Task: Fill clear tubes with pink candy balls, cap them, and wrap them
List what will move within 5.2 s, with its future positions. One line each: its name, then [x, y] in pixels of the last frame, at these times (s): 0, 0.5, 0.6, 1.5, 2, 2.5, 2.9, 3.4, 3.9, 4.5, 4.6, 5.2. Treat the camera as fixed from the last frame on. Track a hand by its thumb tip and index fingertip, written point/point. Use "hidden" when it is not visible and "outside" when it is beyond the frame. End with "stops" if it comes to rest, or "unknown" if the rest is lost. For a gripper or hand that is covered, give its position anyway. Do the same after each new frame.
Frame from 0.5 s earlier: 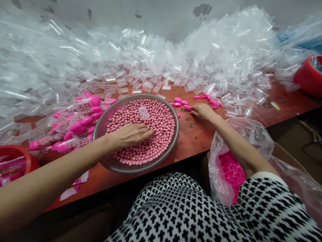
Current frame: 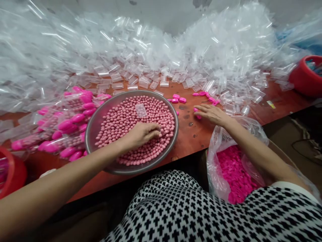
clear plastic tube: hidden [153, 130] [152, 131] [147, 133] [140, 131] [138, 133] [143, 127] [140, 133] [142, 133] [144, 132] [142, 132] [78, 117]
pink plastic cap: [197, 113] [196, 115] [196, 115] [166, 125] [141, 129] [143, 130] [147, 124] [143, 131] [145, 130] [147, 128] [145, 128] [79, 108]
left hand: [160, 132]/[160, 134] [153, 135]/[156, 127] [152, 135]/[154, 128] [144, 139]/[152, 130] [145, 139]/[150, 137] [141, 135]/[148, 134] [143, 131]/[150, 131] [141, 133]/[148, 131] [143, 129]/[148, 132] [144, 131]/[148, 126] [143, 131]/[148, 126] [80, 115]/[89, 109]
right hand: [203, 114]/[195, 113] [194, 117]/[194, 114] [193, 118]/[194, 115] [158, 118]/[155, 116] [140, 136]/[135, 124] [148, 135]/[132, 127] [149, 129]/[142, 117] [146, 136]/[132, 127] [148, 131]/[136, 123] [144, 123]/[142, 126] [140, 126]/[142, 128] [148, 104]/[143, 110]

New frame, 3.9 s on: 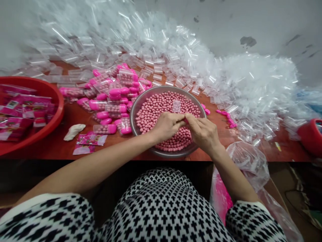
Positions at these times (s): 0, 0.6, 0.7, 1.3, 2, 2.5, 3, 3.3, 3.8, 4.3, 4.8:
clear plastic tube: [189, 124] [191, 124] [189, 123] [155, 92] hidden hidden hidden hidden hidden hidden hidden
pink plastic cap: [193, 123] [196, 122] [194, 122] [159, 87] hidden hidden hidden hidden hidden hidden hidden
clear plastic tube: [177, 106] [177, 106] [177, 106] [177, 106] hidden hidden [190, 120] [192, 115] [186, 121] [185, 118] [188, 119]
left hand: [188, 122]/[188, 126] [191, 124]/[196, 121] [191, 123]/[196, 121] [159, 92]/[162, 90] unknown
right hand: [189, 125]/[183, 114] [200, 117]/[189, 119] [195, 118]/[188, 121] [208, 105]/[192, 107] [221, 113]/[219, 113] [207, 111]/[206, 112] [215, 118]/[213, 120] [216, 122]/[216, 121] [199, 122]/[197, 120] [208, 130]/[209, 127] [205, 131]/[205, 128]

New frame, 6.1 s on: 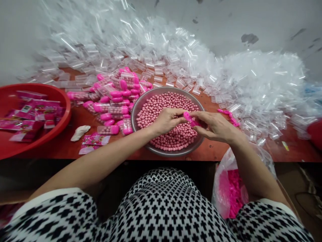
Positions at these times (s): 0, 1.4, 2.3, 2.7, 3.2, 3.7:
clear plastic tube: [185, 120] [183, 120] [184, 119] [185, 118] [176, 106] hidden
pink plastic cap: [189, 118] [185, 116] [186, 112] [187, 110] [179, 98] [149, 75]
left hand: [190, 120]/[191, 121] [188, 122]/[185, 126] [189, 125]/[190, 125] [186, 116]/[186, 118] [182, 103]/[179, 103] [156, 93]/[158, 82]
right hand: [194, 126]/[188, 118] [189, 122]/[187, 122] [185, 128]/[179, 112] [179, 124]/[186, 104] [180, 126]/[189, 100] [217, 103]/[219, 98]

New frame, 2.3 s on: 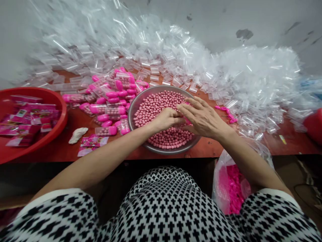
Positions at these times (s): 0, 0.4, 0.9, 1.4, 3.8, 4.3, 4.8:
clear plastic tube: [181, 117] [182, 116] [173, 104] hidden hidden hidden hidden
pink plastic cap: [183, 110] [184, 108] [175, 96] [144, 74] hidden hidden hidden
left hand: [186, 122]/[187, 123] [183, 114]/[183, 115] [178, 101]/[175, 101] [152, 92]/[153, 80] [189, 103]/[187, 101] [172, 90]/[171, 87] [180, 98]/[180, 94]
right hand: [182, 126]/[175, 110] [176, 122]/[182, 102] [178, 124]/[186, 98] [214, 100]/[216, 95] [198, 99]/[197, 101] [190, 87]/[188, 85] [192, 96]/[192, 94]

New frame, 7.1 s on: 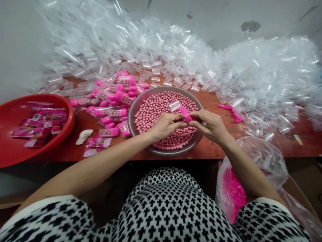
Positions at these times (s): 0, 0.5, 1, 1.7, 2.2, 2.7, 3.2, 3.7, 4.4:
clear plastic tube: [175, 106] [175, 106] [175, 106] [175, 106] [175, 106] [176, 105] [179, 107] [176, 111] [171, 117]
clear plastic tube: [185, 120] [184, 126] [184, 123] [183, 118] [143, 86] [125, 87] stops
pink plastic cap: [185, 114] [186, 123] [185, 118] [184, 111] [144, 77] [120, 89] stops
pink plastic cap: [216, 121] [216, 121] [216, 121] [216, 121] [216, 121] [216, 121] [216, 121] [214, 120] [226, 119]
left hand: [188, 125]/[190, 124] [187, 129]/[187, 132] [184, 125]/[183, 129] [181, 116]/[182, 118] [145, 85]/[145, 81] [173, 108]/[171, 104] [185, 108]/[179, 106] [189, 129]/[185, 124] [235, 124]/[223, 124]
right hand: [189, 123]/[187, 118] [189, 130]/[188, 130] [185, 125]/[174, 116] [177, 123]/[183, 106] [179, 118]/[184, 99] [185, 115]/[185, 107] [182, 119]/[181, 115] [215, 120]/[213, 121] [227, 121]/[221, 126]

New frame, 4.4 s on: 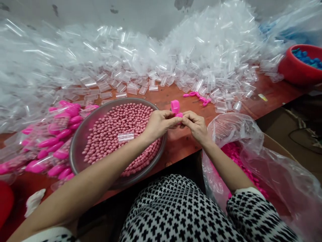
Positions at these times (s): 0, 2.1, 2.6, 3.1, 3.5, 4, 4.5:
clear plastic tube: [126, 137] [126, 137] [127, 137] [128, 138] [111, 135] [125, 130] [134, 128]
pink plastic cap: hidden hidden hidden hidden [166, 119] [178, 112] [173, 108]
left hand: [188, 120]/[181, 121] [175, 128]/[176, 130] [151, 115]/[153, 115] [129, 136]/[124, 139] [113, 136]/[109, 130] [124, 133]/[126, 136] [136, 127]/[135, 125]
right hand: [181, 118]/[181, 124] [180, 108]/[180, 102] [189, 122]/[186, 115] [150, 135]/[144, 128] [118, 135]/[120, 133] [181, 108]/[183, 111] [174, 107]/[177, 107]

